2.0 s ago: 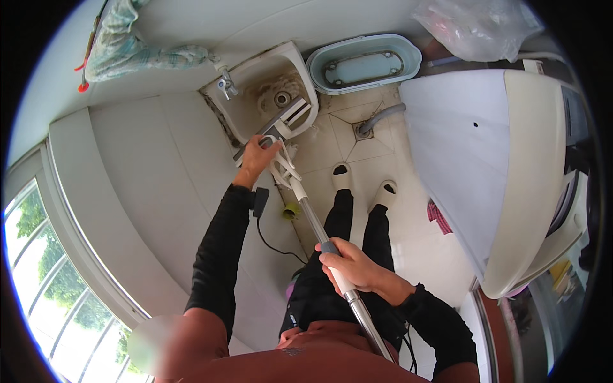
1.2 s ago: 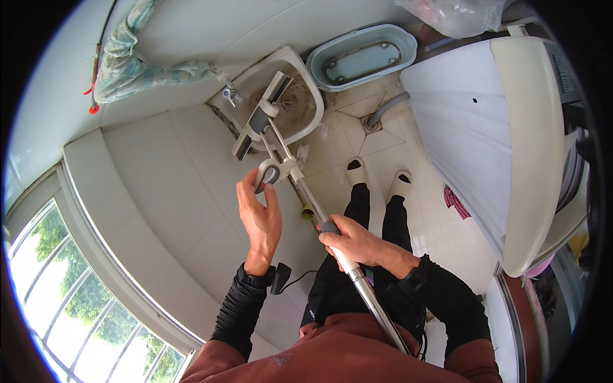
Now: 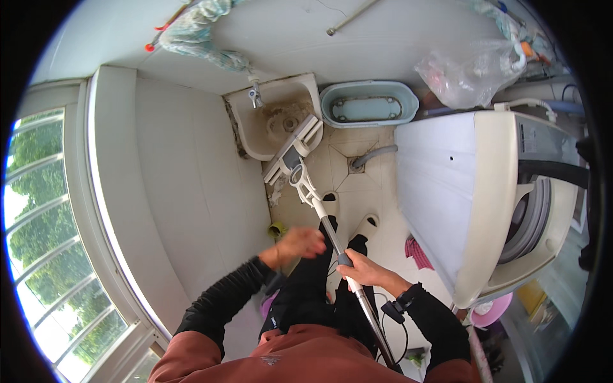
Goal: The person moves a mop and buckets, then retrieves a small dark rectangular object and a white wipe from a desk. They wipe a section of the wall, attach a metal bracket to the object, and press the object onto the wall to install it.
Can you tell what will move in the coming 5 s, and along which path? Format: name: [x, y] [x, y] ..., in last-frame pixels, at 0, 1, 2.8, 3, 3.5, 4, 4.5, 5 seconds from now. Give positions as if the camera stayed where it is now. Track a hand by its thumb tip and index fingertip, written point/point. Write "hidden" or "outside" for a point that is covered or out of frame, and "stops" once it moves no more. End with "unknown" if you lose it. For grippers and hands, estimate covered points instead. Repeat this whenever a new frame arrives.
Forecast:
mop with metal pole and grey-white handle: [335, 244] [363, 235] [292, 240] [258, 243] [366, 153] [435, 47] [409, 52] [399, 58]
left hand: [318, 233]/[322, 238] [346, 222]/[354, 230] [270, 208]/[289, 206] [230, 227]/[245, 235] [238, 260]/[242, 273] [261, 267]/[267, 278] [262, 273]/[268, 284] [271, 280]/[278, 292]
right hand: [337, 269]/[342, 264] [493, 310]/[492, 306] [341, 360]/[335, 344] outside/[359, 378] unknown

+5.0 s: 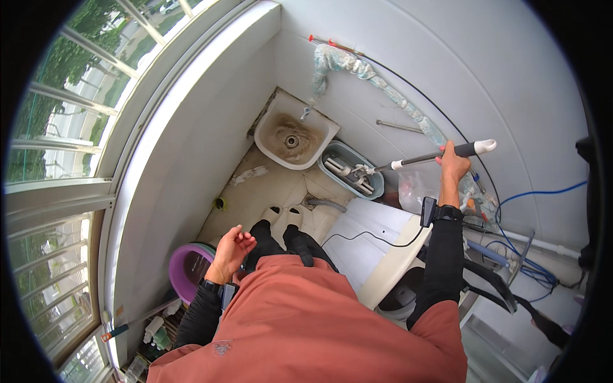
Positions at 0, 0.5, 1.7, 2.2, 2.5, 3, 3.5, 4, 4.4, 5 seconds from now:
left hand: [239, 226]/[238, 236] [235, 247]/[236, 256] [266, 315]/[269, 311] [276, 330]/[282, 329] [276, 346]/[280, 344] [278, 350]/[282, 347] [271, 364]/[277, 361] [278, 380]/[283, 375] outside/[278, 378] outside/[294, 381]
right hand: [449, 142]/[446, 147] [431, 144]/[439, 144] [274, 207]/[276, 204] [241, 241]/[244, 237] [250, 288]/[252, 283] [220, 314]/[222, 307] [192, 333]/[194, 328] [215, 353]/[214, 347] [217, 367]/[216, 362] outside

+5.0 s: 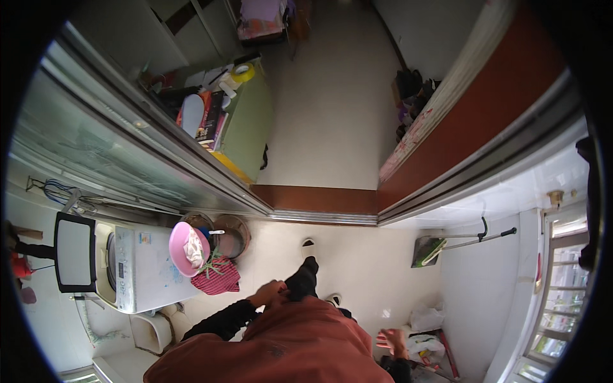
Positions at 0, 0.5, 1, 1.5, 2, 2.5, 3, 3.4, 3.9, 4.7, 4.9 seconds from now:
left hand: [289, 292]/[283, 290] [278, 269]/[280, 265] [295, 230]/[290, 234] [295, 194]/[295, 201] [293, 171]/[299, 176] [362, 139]/[366, 145] [357, 120]/[361, 123] [360, 115]/[362, 122] [369, 115]/[371, 122] [384, 122]/[387, 124] [389, 130]/[395, 131]
right hand: [381, 330]/[379, 333] [378, 282]/[377, 282] [371, 156]/[374, 160] [306, 80]/[306, 75] [262, 64]/[259, 53] [256, 71]/[250, 63] [254, 70]/[245, 64] [253, 71]/[245, 65] [251, 72]/[243, 66] [291, 65]/[287, 62] [325, 73]/[322, 70]

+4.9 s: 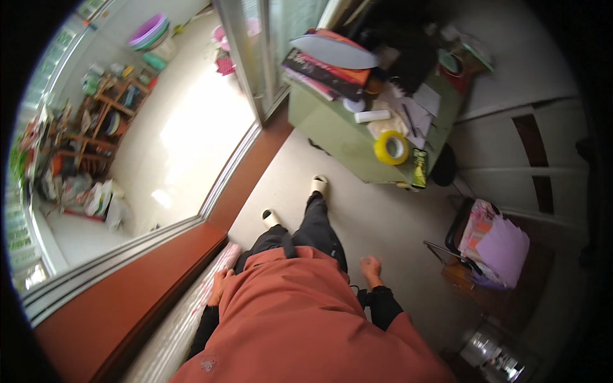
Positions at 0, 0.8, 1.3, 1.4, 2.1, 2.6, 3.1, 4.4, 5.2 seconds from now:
left hand: [232, 271]/[232, 277] [268, 278]/[264, 281] [243, 271]/[247, 279] [241, 269]/[245, 274] [267, 253]/[265, 255] [275, 212]/[275, 214] [275, 200]/[273, 198] [273, 201]/[272, 201] [271, 226]/[270, 229]
right hand: [360, 259]/[368, 258] [360, 224]/[360, 222] [347, 229]/[348, 228] [346, 232]/[347, 230] [343, 224]/[344, 217] [337, 220]/[336, 203] [340, 210]/[339, 194] [332, 203]/[332, 186] [330, 212]/[330, 197]

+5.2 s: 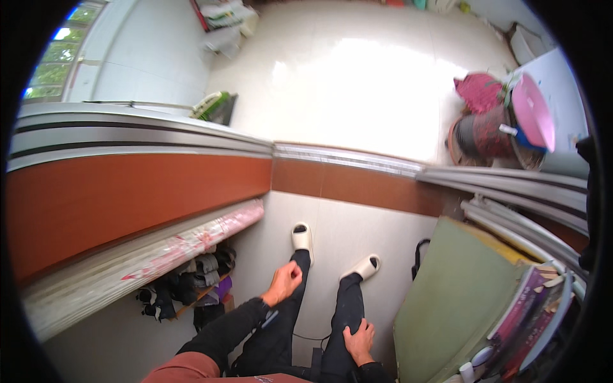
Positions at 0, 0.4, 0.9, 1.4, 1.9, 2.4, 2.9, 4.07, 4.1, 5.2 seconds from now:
left hand: [300, 274]/[296, 275] [283, 297]/[287, 295] [314, 200]/[313, 207] [277, 43]/[276, 56] outside/[280, 3] outside outside [145, 84]/[141, 102] [145, 86]/[141, 105] [278, 2]/[276, 13]
right hand: [347, 329]/[364, 319] [376, 340]/[392, 330] [422, 316]/[426, 313] [418, 277]/[418, 279] [471, 101]/[469, 112] [486, 85]/[481, 91] [482, 73]/[482, 84] [415, 5]/[417, 14] [415, 5]/[416, 14] [476, 44]/[473, 51]

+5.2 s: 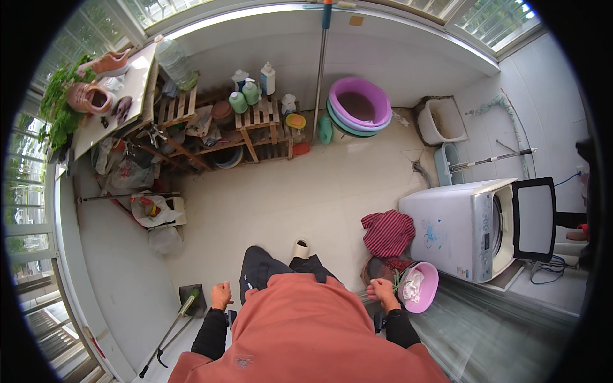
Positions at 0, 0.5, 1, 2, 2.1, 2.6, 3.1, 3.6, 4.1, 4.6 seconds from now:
purple plastic basin: [359, 103] [359, 103] [359, 103] [361, 102] [361, 102] [359, 102] [371, 88] [420, 99] [443, 124] [448, 125]
left hand: [227, 280]/[230, 290] [241, 224]/[241, 234] [290, 148]/[288, 152] [329, 118]/[321, 122] [330, 117]/[320, 121] [327, 119]/[318, 116] [333, 100]/[325, 98] [390, 80]/[383, 75] [366, 125]/[358, 123] [384, 148]/[373, 151]
right hand: [371, 281]/[368, 282] [376, 265]/[373, 268] [388, 253]/[383, 257] [405, 126]/[405, 129] [394, 116]/[396, 118] [380, 108]/[382, 108] [392, 107]/[397, 107] [439, 135]/[436, 136] [452, 150]/[450, 152] [454, 138]/[450, 141]

